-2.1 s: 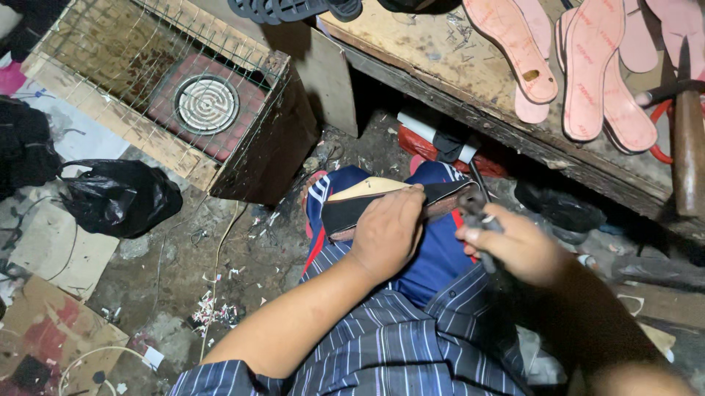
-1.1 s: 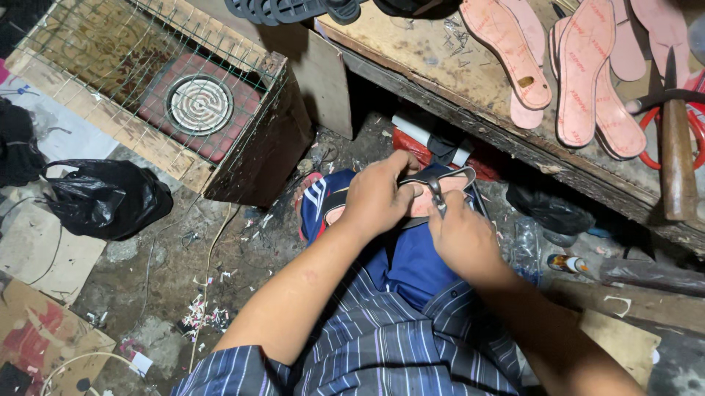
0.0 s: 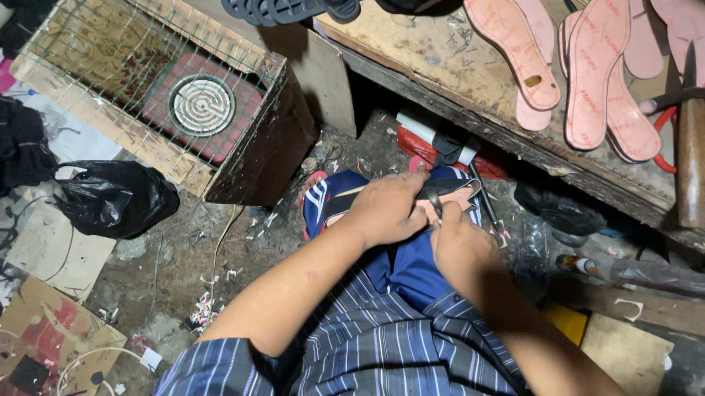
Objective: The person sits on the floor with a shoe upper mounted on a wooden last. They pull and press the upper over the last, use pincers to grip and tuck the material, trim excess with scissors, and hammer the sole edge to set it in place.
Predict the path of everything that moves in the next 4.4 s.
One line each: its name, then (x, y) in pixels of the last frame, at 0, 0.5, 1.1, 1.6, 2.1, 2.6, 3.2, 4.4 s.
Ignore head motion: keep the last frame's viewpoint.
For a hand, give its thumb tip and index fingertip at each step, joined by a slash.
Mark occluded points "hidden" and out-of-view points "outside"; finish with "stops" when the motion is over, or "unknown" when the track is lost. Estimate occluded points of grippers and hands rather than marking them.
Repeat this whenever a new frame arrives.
black shoe upper on wooden last: (402, 202) (435, 197) (413, 203) (403, 185) (380, 197) (383, 199) (384, 197) (359, 212)
grey-handled metal pincers: (438, 211) (496, 256) (470, 273) (424, 208) (374, 224) (389, 240) (381, 233) (444, 218)
left hand: (422, 210)/(424, 177) (448, 203)/(448, 161) (424, 229)/(430, 189) (400, 186)/(390, 171) (331, 228)/(335, 194) (336, 233)/(349, 206) (357, 211)/(355, 186) (289, 192)/(300, 204)
right hand: (436, 224)/(450, 217) (477, 256)/(470, 232) (483, 281)/(437, 254) (408, 214)/(424, 200) (374, 236)/(384, 221) (390, 259)/(392, 236) (387, 250)/(394, 238) (421, 229)/(424, 211)

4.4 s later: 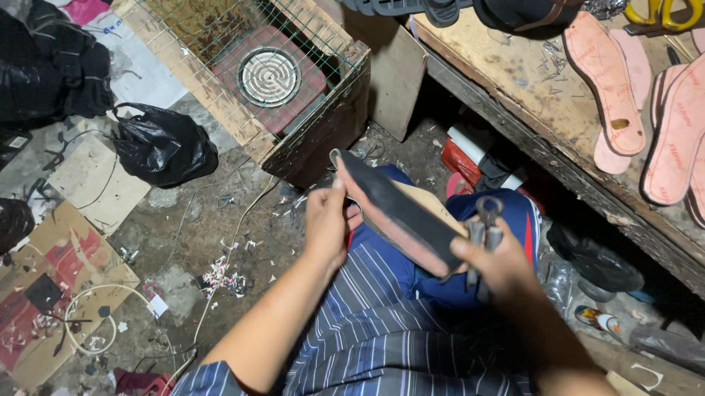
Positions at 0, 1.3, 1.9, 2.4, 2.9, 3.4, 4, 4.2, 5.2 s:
black shoe upper on wooden last: (399, 213) (397, 220) (457, 217) (454, 240) (469, 226) (463, 227) (468, 221) (469, 227) (459, 230)
grey-handled metal pincers: (484, 240) (472, 220) (531, 246) (543, 276) (524, 255) (520, 251) (507, 244) (506, 254) (510, 262)
left hand: (336, 179)/(342, 192) (397, 207)/(399, 170) (477, 236)/(508, 178) (483, 266)/(527, 230) (495, 242)/(517, 209) (488, 241)/(521, 213) (493, 242)/(511, 209) (505, 244)/(524, 212) (503, 243)/(522, 216)
right hand: (459, 245)/(464, 228) (444, 228)/(452, 200) (519, 260)/(524, 240) (520, 294)/(522, 281) (509, 243)/(503, 249) (512, 265)/(525, 248) (500, 254)/(514, 250) (500, 277)/(514, 270) (497, 271)/(511, 262)

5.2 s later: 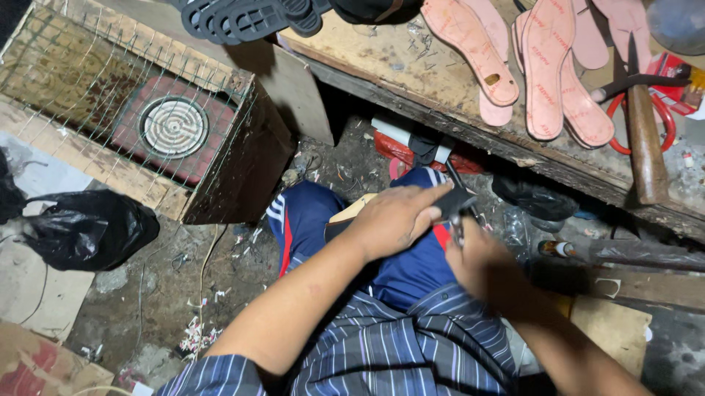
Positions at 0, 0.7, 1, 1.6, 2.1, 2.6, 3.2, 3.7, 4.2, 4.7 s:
black shoe upper on wooden last: (397, 217) (392, 222) (393, 217) (390, 223) (390, 226) stops
grey-handled metal pincers: (457, 229) (465, 230) (458, 226) (462, 228) (456, 230) (464, 233) (454, 235) (459, 237) (465, 242) (467, 241)
left hand: (438, 216)/(447, 186) (444, 226)/(441, 194) (441, 209)/(443, 188) (444, 215)/(433, 209) (443, 220)/(439, 200) (444, 221)/(439, 204) (447, 224)/(444, 202) (448, 226)/(444, 208) stops
right hand: (448, 242)/(458, 228) (464, 244)/(470, 229) (446, 235)/(454, 223) (459, 244)/(467, 236) (460, 241)/(464, 234) (462, 248)/(471, 237) (454, 248)/(465, 240) (458, 248)/(467, 240) (462, 257)/(467, 244) (458, 254)/(460, 239)

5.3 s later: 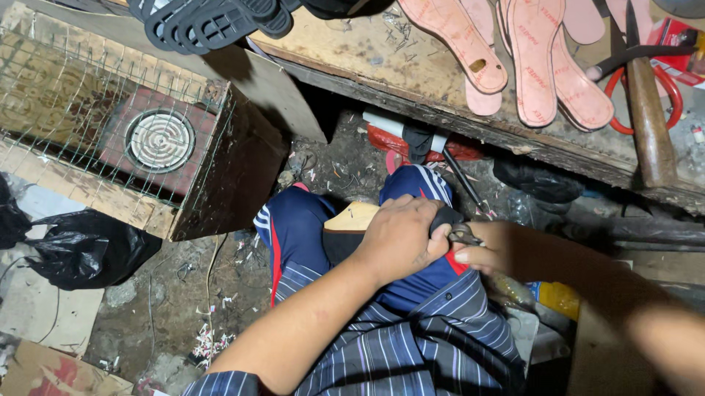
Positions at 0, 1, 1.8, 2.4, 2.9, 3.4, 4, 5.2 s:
black shoe upper on wooden last: (388, 230) (386, 227) (394, 219) (389, 214) (377, 215) (385, 214) (382, 220) (380, 220)
grey-handled metal pincers: (466, 238) (447, 231) (437, 269) (390, 264) stops
wooden-handled cobbler's hammer: (649, 105) (649, 105) (649, 105) (642, 100) (496, 193) (470, 214) (419, 191) (557, 72)
left hand: (443, 232)/(436, 211) (440, 221)/(430, 209) (439, 215)/(432, 212) (404, 178)/(397, 153) (356, 137)/(400, 160) (369, 141)/(404, 160) (370, 135)/(406, 157) (383, 171)/(395, 154)
right hand: (456, 257)/(460, 250) (437, 241)/(448, 232) (412, 279)/(417, 271) (612, 120)/(647, 116) (500, 200)/(509, 186) (446, 211)/(454, 209) (439, 217)/(448, 215) (535, 131)/(555, 110)

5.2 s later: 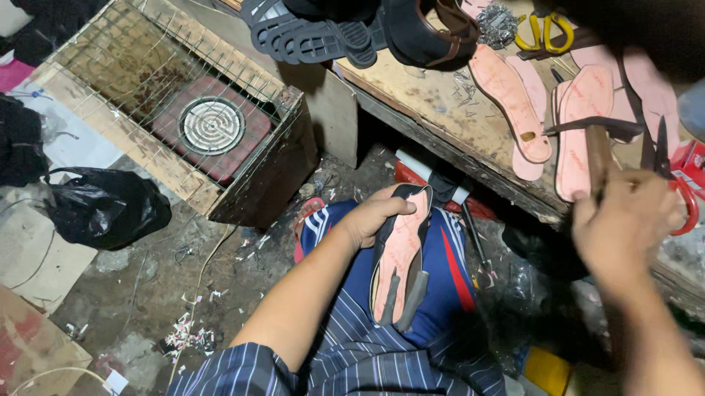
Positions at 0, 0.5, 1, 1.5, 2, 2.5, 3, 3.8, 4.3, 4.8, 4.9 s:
black shoe upper on wooden last: (399, 251) (380, 220) (351, 217) (357, 250) (369, 238) (364, 222) (389, 232) (365, 217) (381, 222) (364, 208) (368, 220)
grey-handled metal pincers: (401, 301) (411, 309) (432, 290) (405, 308) (403, 272) (409, 258) (439, 266) (394, 259) (426, 252) (389, 239) (399, 255)
left hand: (414, 206)/(427, 194) (387, 182)/(390, 157) (372, 234)/(369, 194) (376, 281)/(384, 239) (391, 252)/(391, 216) (365, 218)/(377, 200) (402, 235)/(410, 211) (373, 215)/(376, 193) (389, 234)/(377, 204) (370, 212)/(372, 186) (377, 223)/(382, 191)
right hand: (560, 205)/(581, 192) (435, 316)/(431, 302) (446, 305)/(420, 252) (426, 336)/(386, 289) (381, 275)/(383, 263) (406, 284)/(386, 255) (433, 284)/(434, 241) (384, 293)/(395, 270) (425, 270)/(421, 230) (384, 247)/(397, 222) (395, 287)/(409, 244)

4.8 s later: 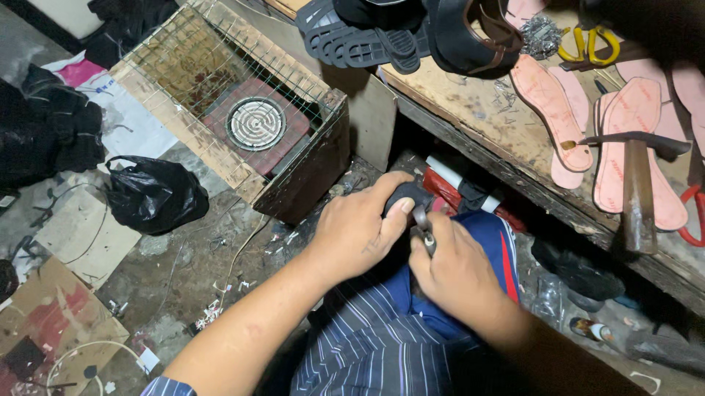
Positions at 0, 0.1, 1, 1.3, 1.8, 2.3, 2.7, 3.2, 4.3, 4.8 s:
black shoe upper on wooden last: (403, 205) (407, 216) (415, 230) (401, 217) (404, 237) (407, 232) (399, 219) (396, 225) (395, 235) (393, 240)
grey-handled metal pincers: (425, 235) (434, 251) (457, 264) (427, 243) (430, 289) (439, 268) (422, 248) (421, 276) (436, 275) (430, 276)
left hand: (409, 208)/(411, 184) (416, 219)/(422, 189) (424, 247)/(415, 220) (408, 226)/(406, 201) (415, 247)/(416, 224) (415, 246)/(408, 218) (408, 231)/(402, 208) (408, 234)/(402, 214) (404, 245)/(395, 224) (399, 250)/(393, 229)
right hand: (417, 246)/(431, 222) (426, 285)/(442, 244) (445, 284)/(451, 259) (412, 242)/(427, 236) (415, 312)/(417, 309) (435, 292)/(434, 272) (409, 255)/(424, 250) (408, 297)/(404, 291) (419, 282)/(419, 277) (407, 278)/(409, 285)

